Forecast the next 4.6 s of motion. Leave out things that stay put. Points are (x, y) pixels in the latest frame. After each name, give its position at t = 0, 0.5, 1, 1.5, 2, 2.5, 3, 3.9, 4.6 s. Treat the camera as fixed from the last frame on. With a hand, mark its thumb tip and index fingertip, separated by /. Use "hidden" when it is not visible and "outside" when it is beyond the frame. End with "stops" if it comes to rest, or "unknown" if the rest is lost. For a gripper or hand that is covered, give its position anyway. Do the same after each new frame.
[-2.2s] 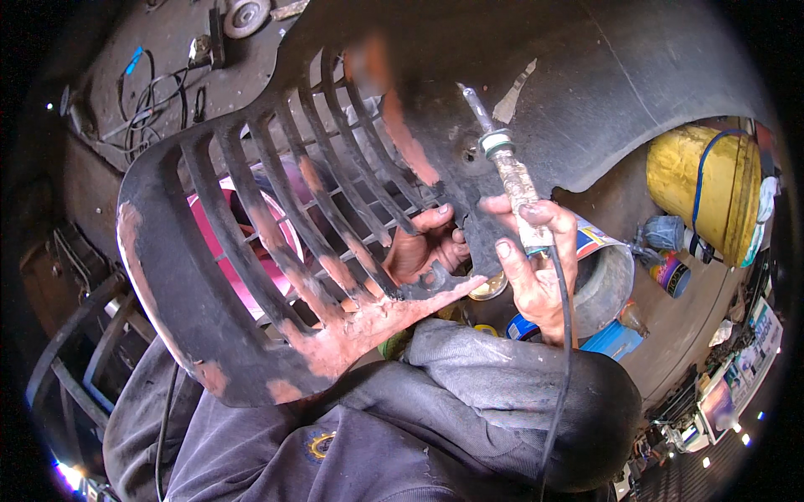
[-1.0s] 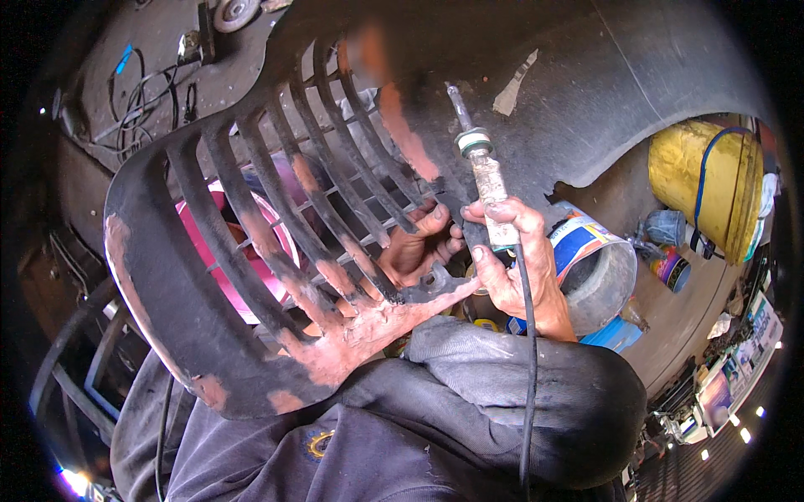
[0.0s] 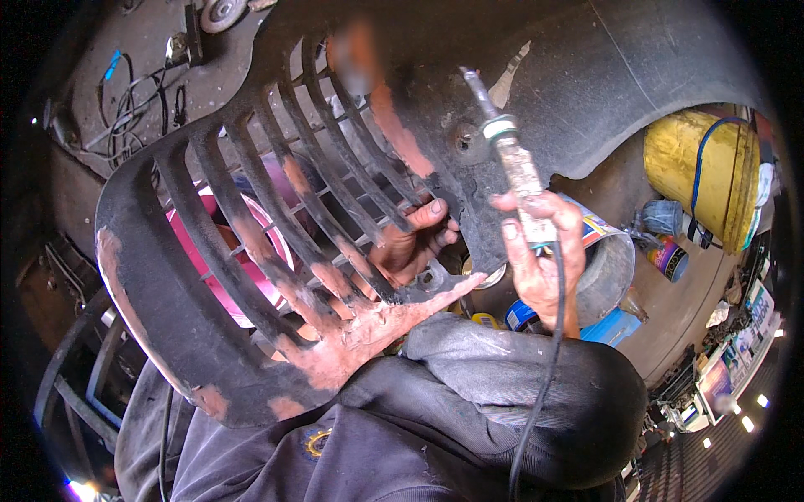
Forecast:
corded soldering iron: (513, 157) (543, 174) (620, 224) (567, 170) (483, 173) (493, 171) (484, 172) stops
right hand: (503, 226)/(527, 202) (545, 230)/(576, 199) (638, 307)/(666, 252) (550, 238)/(575, 206) (465, 267)/(479, 212) (466, 268)/(487, 208) (462, 267)/(479, 210) (461, 266)/(472, 215) (466, 258)/(477, 219)

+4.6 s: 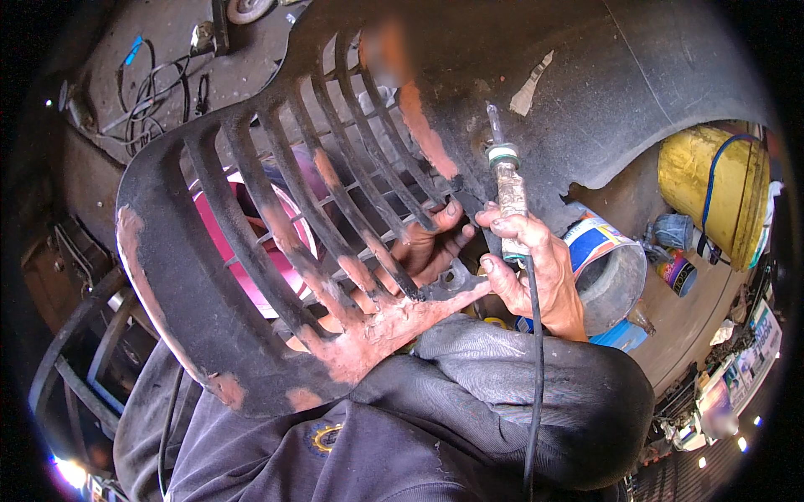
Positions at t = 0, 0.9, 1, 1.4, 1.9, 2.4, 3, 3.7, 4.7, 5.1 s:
left hand: (450, 203)/(460, 208) (457, 210)/(464, 214) (458, 213)/(464, 219) (460, 211)/(468, 214) (461, 212)/(469, 211) (464, 209)/(470, 208) (464, 204)/(468, 200) (467, 203)/(469, 213) (459, 206)/(465, 204) (461, 203)/(471, 204)
right hand: (487, 261)/(501, 223) (481, 265)/(493, 218) (480, 265)/(491, 220) (476, 266)/(487, 221) (472, 272)/(484, 225) (475, 270)/(488, 219) (500, 251)/(516, 209) (496, 255)/(504, 223) (493, 252)/(498, 217) (490, 247)/(500, 215)

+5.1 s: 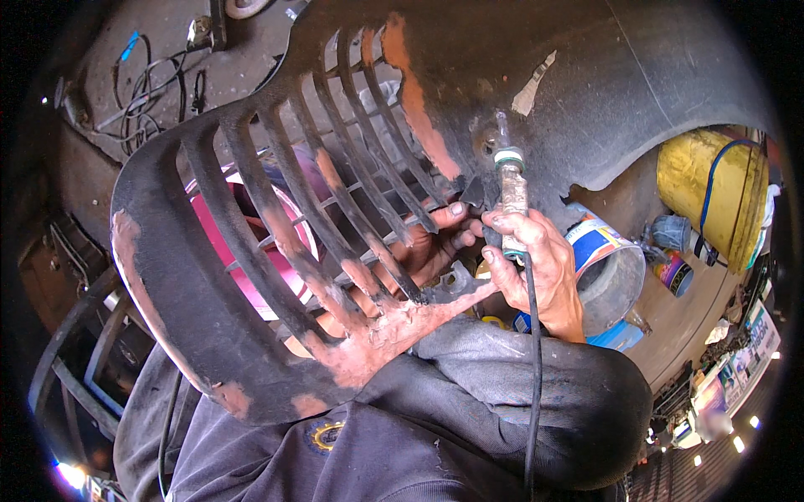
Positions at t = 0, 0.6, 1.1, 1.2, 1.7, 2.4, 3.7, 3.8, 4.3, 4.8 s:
corded soldering iron: (513, 184) (533, 150) (505, 135) (523, 132) (725, 182) (638, 245) hidden hidden (579, 208) (602, 203)
black plastic bumper panel with grille and pink filler patches: (456, 148) (454, 150) (459, 150) (457, 152) (448, 143) (437, 139) (458, 140) (453, 141) (454, 148) (452, 147)
small dark plastic fragment: (474, 195) (476, 194) hidden hidden hidden hidden hidden hidden (467, 207) (459, 213)
left hand: (459, 203)/(470, 204) (463, 210)/(469, 203) (439, 219)/(455, 203) (444, 232)/(459, 214) (454, 288)/(459, 276) (441, 242)/(455, 238) (462, 226)/(476, 226) (463, 225)/(476, 225) (464, 221)/(477, 224) (446, 210)/(460, 219)
right hand: (490, 248)/(500, 217) (487, 232)/(513, 192) (474, 205)/(486, 161) (498, 194)/(515, 156) (708, 226)/(735, 219) (647, 289)/(660, 255) (493, 205)/(495, 201) (478, 216)/(474, 209) (566, 222)/(557, 196) (621, 236)/(610, 209)

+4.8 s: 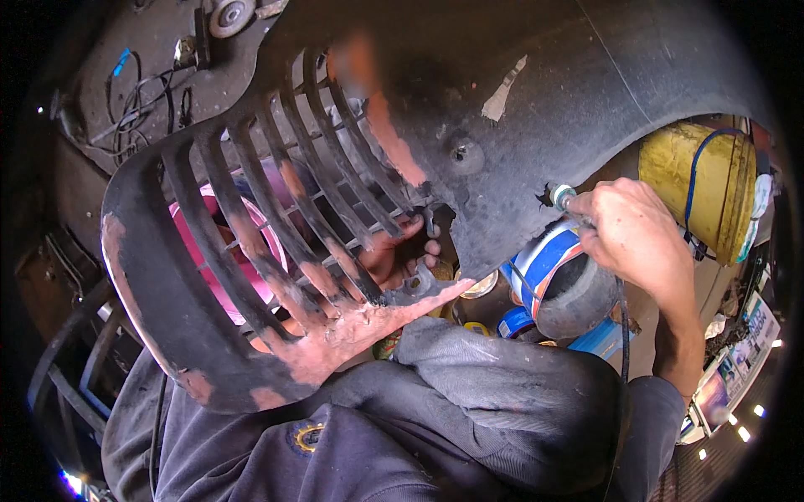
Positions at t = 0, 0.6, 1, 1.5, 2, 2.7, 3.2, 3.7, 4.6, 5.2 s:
corded soldering iron: (573, 202) (565, 197) (555, 194) (590, 208) (750, 230) (698, 250) (586, 181) (511, 190) (504, 196) (502, 191)
small dark plastic fragment: (432, 220) (442, 220) (441, 223) (446, 232) (434, 210) stops
left hand: (419, 218)/(435, 225) (432, 211)/(440, 227) (431, 215)/(440, 229) (438, 229)/(448, 235) (425, 213)/(436, 224) (435, 215)/(454, 214) (434, 214)/(454, 202) (436, 213)/(456, 196) (430, 218)/(440, 209) (431, 213)/(440, 205)
right hand: (595, 234)/(582, 207) (587, 216)/(574, 195) (575, 214)/(567, 194) (601, 242)/(597, 220) (742, 286)/(754, 248) (689, 277)/(686, 230) (581, 219)/(560, 182) (493, 230)/(483, 193) (482, 225)/(477, 187) (480, 220)/(476, 182)

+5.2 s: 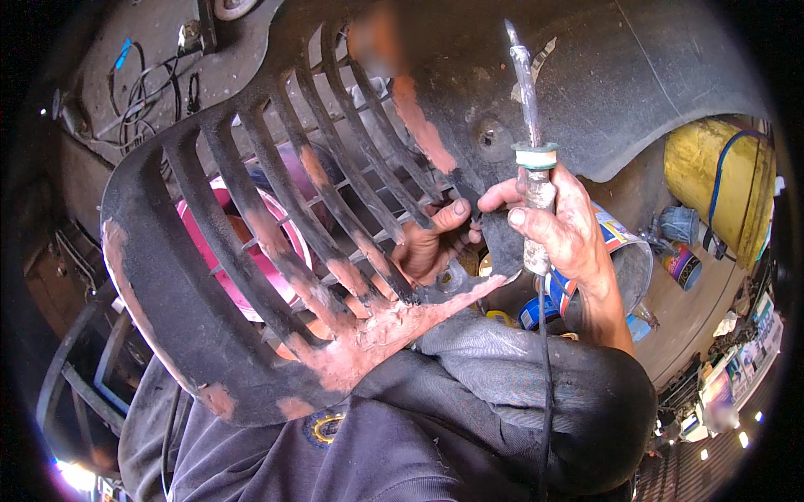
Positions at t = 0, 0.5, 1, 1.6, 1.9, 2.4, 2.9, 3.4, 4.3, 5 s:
corded soldering iron: (538, 182) (537, 182) (540, 181) (541, 180) (542, 180) (674, 189) (612, 239) (591, 243) stops
left hand: (460, 201)/(469, 192) (461, 201)/(469, 197) (462, 202)/(469, 200) (465, 203)/(471, 195) (467, 202)/(472, 190) (476, 202)/(477, 193) (469, 202)/(472, 187) stops
right hand: (514, 212)/(509, 170) (513, 210)/(509, 169) (516, 209)/(513, 162) (516, 206)/(513, 159) (517, 204)/(516, 162) (665, 221)/(668, 184) (616, 261)/(614, 223) (599, 248)/(595, 233) stops

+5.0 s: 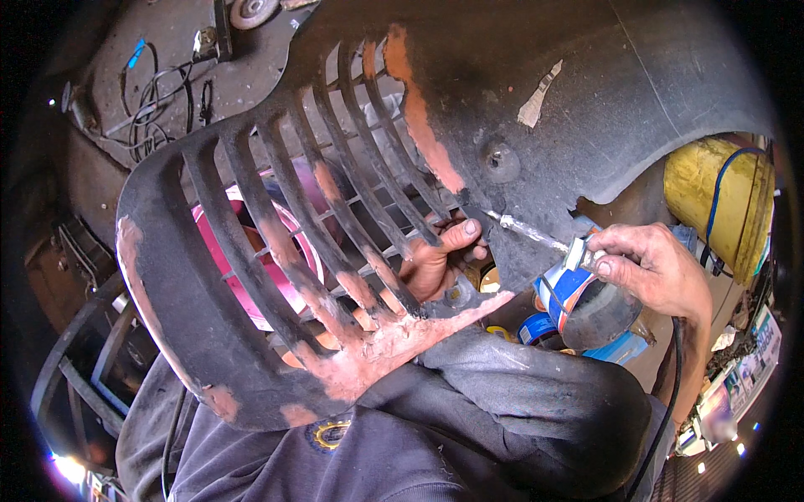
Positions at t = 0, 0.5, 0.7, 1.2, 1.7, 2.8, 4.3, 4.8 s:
corded soldering iron: (592, 260) (591, 259) (591, 260) (595, 262) (595, 262) (708, 286) (531, 337) (551, 341)
black plastic bumper panel with grille and pink filler patches: (460, 163) (461, 163) (461, 164) (460, 163) (460, 163) (461, 151) (458, 147) (458, 155)
small dark plastic fragment: (480, 217) (480, 217) (480, 217) (480, 217) (480, 217) (463, 212) (458, 205) (469, 207)
left hand: (473, 217)/(478, 217) (473, 213)/(482, 215) (473, 214)/(480, 216) (474, 217)/(483, 212) (472, 220)/(481, 209) (457, 217)/(453, 210) (450, 210)/(446, 193) (465, 215)/(464, 211)
right hand: (602, 270)/(596, 251) (601, 269)/(595, 252) (600, 270)/(594, 253) (603, 273)/(597, 256) (603, 274)/(597, 258) (711, 329)/(711, 291) (527, 353)/(515, 347) (567, 363)/(559, 352)

